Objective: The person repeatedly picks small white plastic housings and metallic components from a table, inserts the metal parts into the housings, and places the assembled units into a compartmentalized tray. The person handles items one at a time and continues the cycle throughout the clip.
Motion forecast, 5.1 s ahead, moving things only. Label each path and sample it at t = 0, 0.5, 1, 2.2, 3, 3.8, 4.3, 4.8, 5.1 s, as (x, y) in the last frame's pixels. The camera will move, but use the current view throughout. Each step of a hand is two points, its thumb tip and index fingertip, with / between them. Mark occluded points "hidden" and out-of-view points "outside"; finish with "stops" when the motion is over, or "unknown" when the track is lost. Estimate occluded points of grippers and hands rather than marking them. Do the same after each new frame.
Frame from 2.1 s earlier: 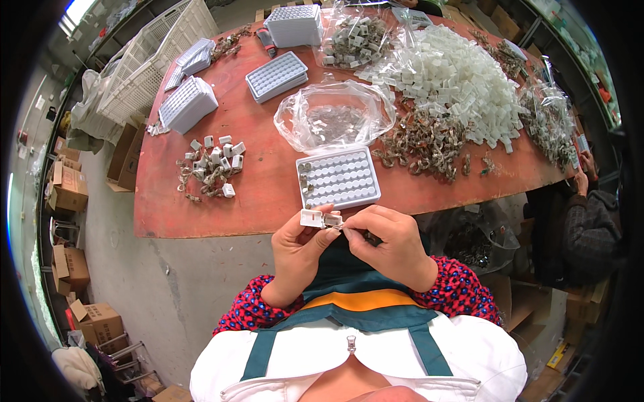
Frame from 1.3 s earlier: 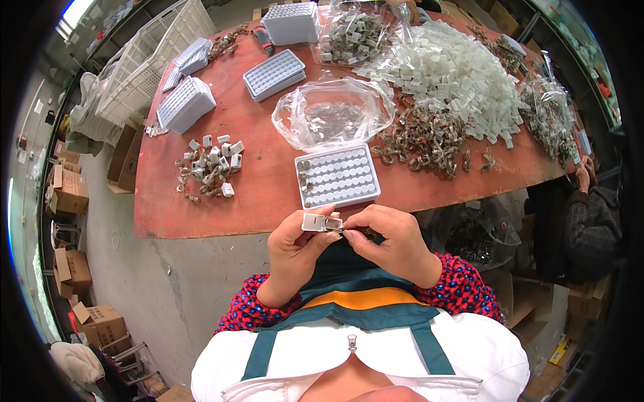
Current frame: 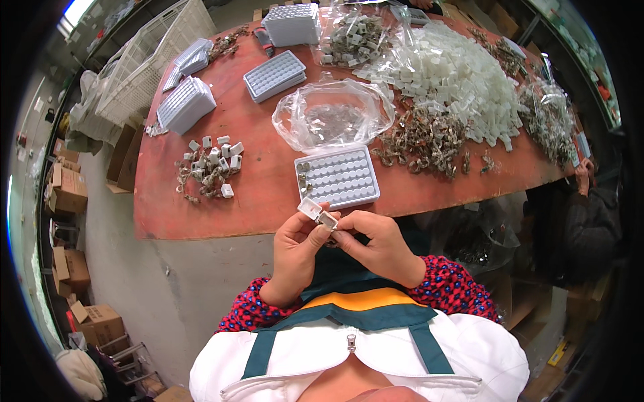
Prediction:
white plastic hinged housing: (318, 214) (292, 199) (300, 196) (295, 203) (309, 201) (306, 197) (311, 198) stops
coiled wire light string: (333, 239) (311, 238) (313, 237) (307, 244) (321, 244) (316, 240) (319, 242) stops
left hand: (324, 226)/(324, 203) (286, 210)/(293, 195) (294, 215)/(297, 193) (297, 218)/(295, 200) (310, 222)/(308, 199) (306, 213)/(303, 193) (312, 216)/(310, 195) stops
right hand: (335, 237)/(334, 229) (312, 181)/(312, 173) (324, 186)/(324, 178) (317, 187)/(310, 178) (319, 220)/(316, 211) (324, 202)/(320, 194) (322, 215)/(318, 206) stops

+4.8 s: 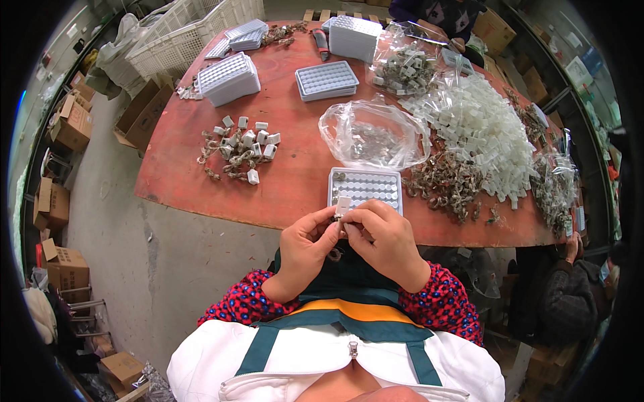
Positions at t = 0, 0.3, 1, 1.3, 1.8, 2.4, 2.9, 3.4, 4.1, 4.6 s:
white plastic hinged housing: (342, 209) (342, 210) (342, 210) (346, 213) (346, 228) (340, 229) (338, 234) (335, 217) (334, 214) (331, 212)
coiled wire light string: (334, 253) (336, 252) (333, 255) (337, 259) (353, 264) (349, 263) (351, 268) (346, 246) (338, 243) (337, 241)
left hand: (337, 225)/(339, 206) (337, 226)/(335, 204) (338, 225)/(337, 206) (342, 226)/(345, 208) (346, 239)/(348, 213) (341, 240)/(343, 219) (346, 247)/(341, 225) (334, 225)/(335, 203) (320, 209)/(333, 198) (314, 206)/(330, 197)
right hand: (350, 227)/(349, 219) (349, 229)/(346, 219) (357, 218)/(357, 204) (352, 207)/(350, 196) (355, 244)/(351, 231) (346, 245)/(346, 231) (347, 248)/(344, 235) (373, 140)/(372, 134) (375, 135)/(375, 136) (386, 131)/(379, 133)

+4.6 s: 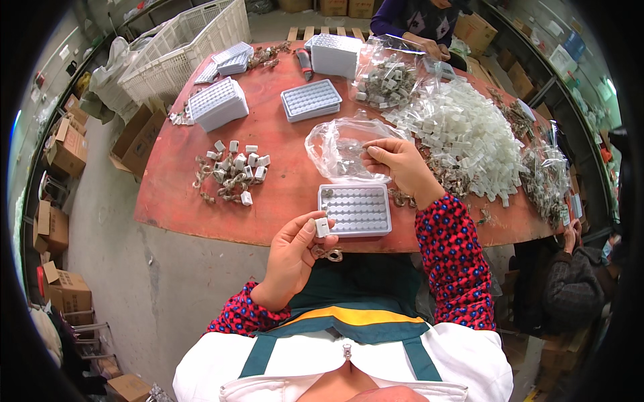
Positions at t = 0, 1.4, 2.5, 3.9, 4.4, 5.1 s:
white plastic hinged housing: (322, 227) (344, 240) (343, 241) hidden hidden hidden
coiled wire light string: (329, 254) (344, 265) (341, 268) hidden hidden hidden
white plastic hinged housing: hidden hidden hidden (367, 256) (338, 241) (332, 237)
left hand: (305, 223)/(320, 213) (326, 234)/(344, 223) (328, 233)/(343, 226) (366, 268)/(372, 250) (344, 251)/(349, 236) (336, 244)/(343, 230)
right hand: (370, 145)/(364, 148) (362, 238)/(361, 233) (359, 241)/(359, 231) (376, 263)/(364, 240) (420, 167)/(430, 151) (462, 158)/(464, 153)

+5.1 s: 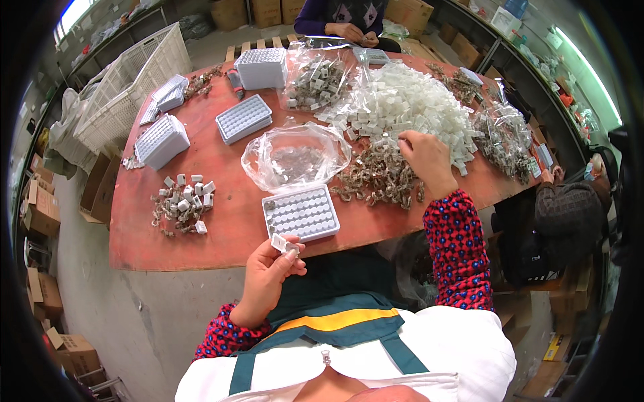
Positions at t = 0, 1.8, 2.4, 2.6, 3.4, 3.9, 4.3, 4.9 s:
white plastic hinged housing: (285, 246) (270, 250) (299, 244) (294, 247) (289, 258) (289, 246) (296, 250) (293, 251)
coiled wire light string: hidden (380, 144) (324, 226) (322, 231) (314, 249) (319, 240) (327, 277) (318, 282)
left hand: (289, 252)/(294, 237) (276, 255)/(279, 252) (320, 241)/(322, 239) (316, 246)/(320, 241) (312, 257)/(310, 246) (304, 249)/(307, 233) (307, 265)/(303, 244) (309, 270)/(301, 247)
right hand: (403, 139)/(406, 133) (377, 141)/(379, 138) (332, 247)/(318, 233) (323, 255)/(315, 238) (331, 254)/(320, 245) (333, 245)/(328, 236) (324, 261)/(320, 252) (316, 267)/(308, 255)

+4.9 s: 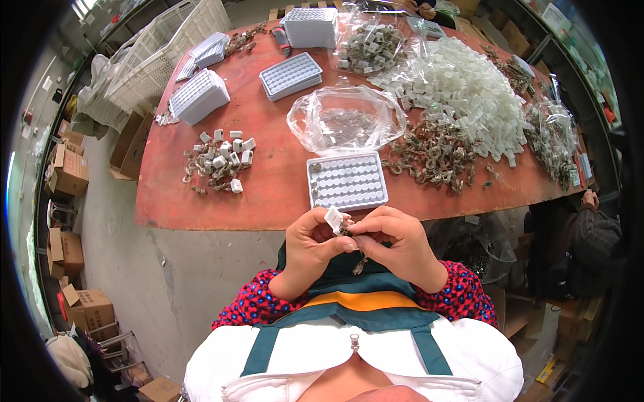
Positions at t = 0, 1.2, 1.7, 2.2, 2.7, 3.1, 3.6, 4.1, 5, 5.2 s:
white plastic hinged housing: (336, 220) (332, 215) (333, 218) (335, 221) (326, 211) (302, 194) (310, 193) (310, 198) (314, 199) (304, 201)
coiled wire light string: (358, 257) (355, 249) (357, 250) (349, 237) (338, 244) (320, 231) (324, 229) (321, 232) (322, 232) (313, 235)
left hand: (351, 242)/(345, 217) (336, 229)/(337, 207) (336, 233)/(334, 210) (335, 236)/(334, 217) (325, 221)/(333, 205) (292, 202)/(305, 189) (310, 209)/(312, 187) (310, 214)/(311, 197) (313, 217)/(314, 198) (304, 214)/(305, 199)
right hand: (358, 241)/(351, 227) (352, 236)/(348, 235) (355, 237)/(351, 236) (357, 234)/(359, 230) (340, 236)/(337, 228) (330, 169)/(327, 163) (331, 204)/(324, 194) (321, 215)/(318, 206) (321, 215)/(320, 207) (322, 202)/(317, 193)

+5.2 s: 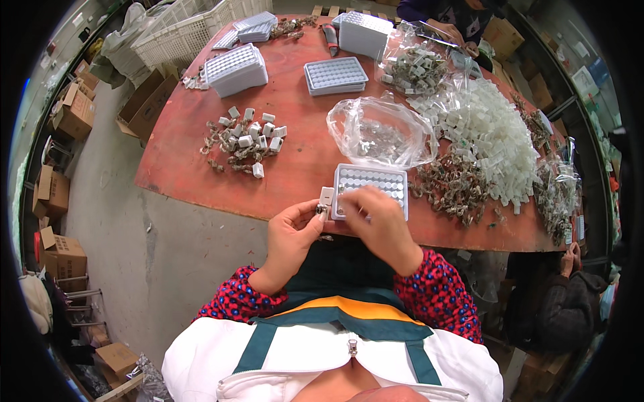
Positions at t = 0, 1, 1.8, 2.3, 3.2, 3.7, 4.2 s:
white plastic hinged housing: (325, 202) (344, 205) (343, 212) (340, 224) (339, 211) (344, 216) (351, 220)
coiled wire light string: (326, 237) (343, 237) (343, 239) (339, 253) (338, 245) (343, 252) (354, 252)
left hand: (323, 215)/(325, 200) (338, 223)/(340, 202) (342, 222)/(346, 199) (343, 234)/(343, 213) (330, 216)/(339, 192) (341, 225)/(349, 204) (348, 232)/(356, 209)
right hand: (345, 208)/(342, 197) (349, 221)/(351, 211) (352, 218)/(348, 204) (351, 240)/(347, 225) (366, 141)/(367, 135) (358, 230)/(353, 212) (365, 232)/(359, 216)

